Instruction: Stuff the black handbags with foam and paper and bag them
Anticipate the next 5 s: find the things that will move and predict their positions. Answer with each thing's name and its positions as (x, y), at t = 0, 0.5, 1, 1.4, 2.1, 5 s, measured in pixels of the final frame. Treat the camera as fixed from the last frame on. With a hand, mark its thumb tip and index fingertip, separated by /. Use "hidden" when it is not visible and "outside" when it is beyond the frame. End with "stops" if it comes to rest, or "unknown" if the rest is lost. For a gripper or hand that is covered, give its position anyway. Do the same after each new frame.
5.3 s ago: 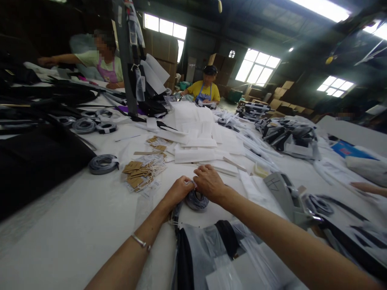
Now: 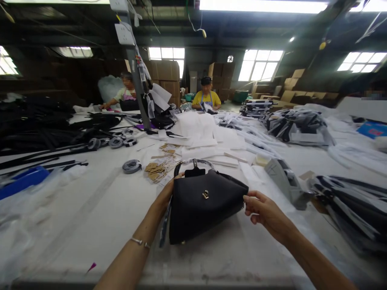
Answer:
black handbag with gold clasp: (204, 203) (210, 210) (207, 213) (205, 213) (196, 214) (207, 196)
left hand: (185, 174)/(187, 176) (204, 218)/(202, 189) (203, 234)/(204, 202) (196, 221)/(205, 205) (197, 245)/(208, 220) unknown
right hand: (243, 195)/(246, 198) (220, 191)/(222, 187) (208, 198)/(208, 190) (230, 223)/(213, 202) (206, 221)/(201, 192) (248, 125)/(249, 125)

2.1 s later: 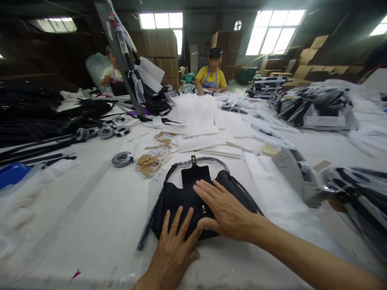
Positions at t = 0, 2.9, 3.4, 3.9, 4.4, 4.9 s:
black handbag with gold clasp: (195, 205) (206, 187) (206, 187) (204, 196) (198, 217) (194, 220)
white tissue paper sheet: hidden (239, 118) (222, 143) (189, 190) (201, 198) (199, 200)
right hand: (201, 229)/(197, 193) (256, 108)/(256, 109) unknown

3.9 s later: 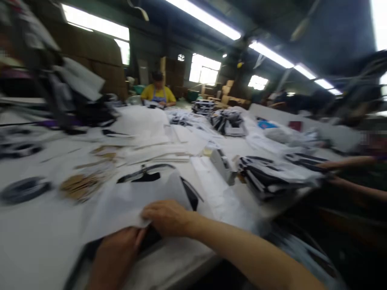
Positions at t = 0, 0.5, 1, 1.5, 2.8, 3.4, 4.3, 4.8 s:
black handbag with gold clasp: (156, 207) (146, 224) (142, 228) (145, 227) (147, 221) (149, 217) (150, 221) (152, 221)
white tissue paper sheet: (136, 201) (149, 204) (147, 207) (148, 210) (143, 207) (144, 209) (147, 216) (151, 219)
right hand: (147, 225)/(140, 222) (149, 237)/(142, 222) (150, 245)/(143, 221) (157, 253)/(146, 226) (158, 213)/(153, 216) (160, 217)/(159, 220) (154, 193)/(151, 198) (151, 198)/(152, 198)

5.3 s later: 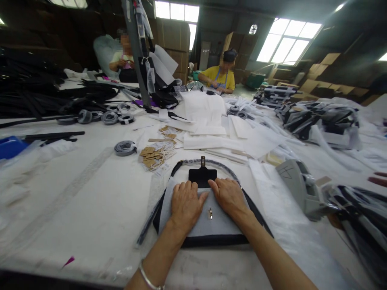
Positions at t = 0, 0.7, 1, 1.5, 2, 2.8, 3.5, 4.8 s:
white tissue paper sheet: (206, 213) (207, 212) (206, 216) (203, 222) (203, 221) (197, 214) (195, 215) (205, 212)
left hand: (205, 193)/(197, 191) (202, 190)/(199, 189) (185, 189)/(189, 179) (183, 189)/(188, 179) (186, 189)/(190, 180) (212, 248)/(217, 242) (215, 247)/(219, 243) unknown
right hand: (210, 182)/(216, 189) (216, 181)/(216, 170) (216, 191)/(213, 190) (219, 218)/(209, 214) (217, 227)/(208, 219) (216, 223)/(208, 221) (214, 219)/(213, 222) (238, 211)/(230, 204)

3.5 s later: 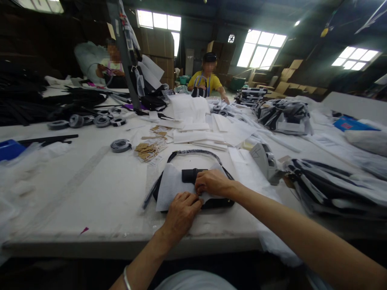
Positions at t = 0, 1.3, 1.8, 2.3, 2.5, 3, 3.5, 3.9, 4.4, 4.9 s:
black handbag with gold clasp: (192, 188) (194, 179) (193, 181) (192, 183) (191, 183) (194, 187) stops
white tissue paper sheet: (184, 187) (192, 183) (190, 184) (187, 186) (186, 187) (188, 190) (190, 187) (191, 185) stops
white rectangular foam pad: (190, 137) (190, 137) (191, 137) (191, 140) (194, 182) (200, 187) (198, 187) stops
right hand: (199, 189)/(199, 191) (215, 178)/(211, 176) (192, 141)/(187, 132) (201, 144)/(193, 137) (207, 181)/(193, 174) (203, 199)/(194, 185) (202, 207)/(199, 187) (205, 207)/(201, 187) (210, 205)/(205, 182) (214, 205)/(205, 182)

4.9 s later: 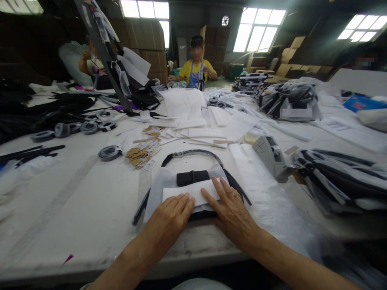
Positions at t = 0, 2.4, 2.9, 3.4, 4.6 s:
long white foam strip: hidden (258, 125) (281, 124) (282, 230) (192, 212)
right hand: (216, 214)/(202, 190) (269, 131)/(269, 131) (297, 127)/(299, 127) (355, 227)/(338, 220) (215, 208)/(205, 200)

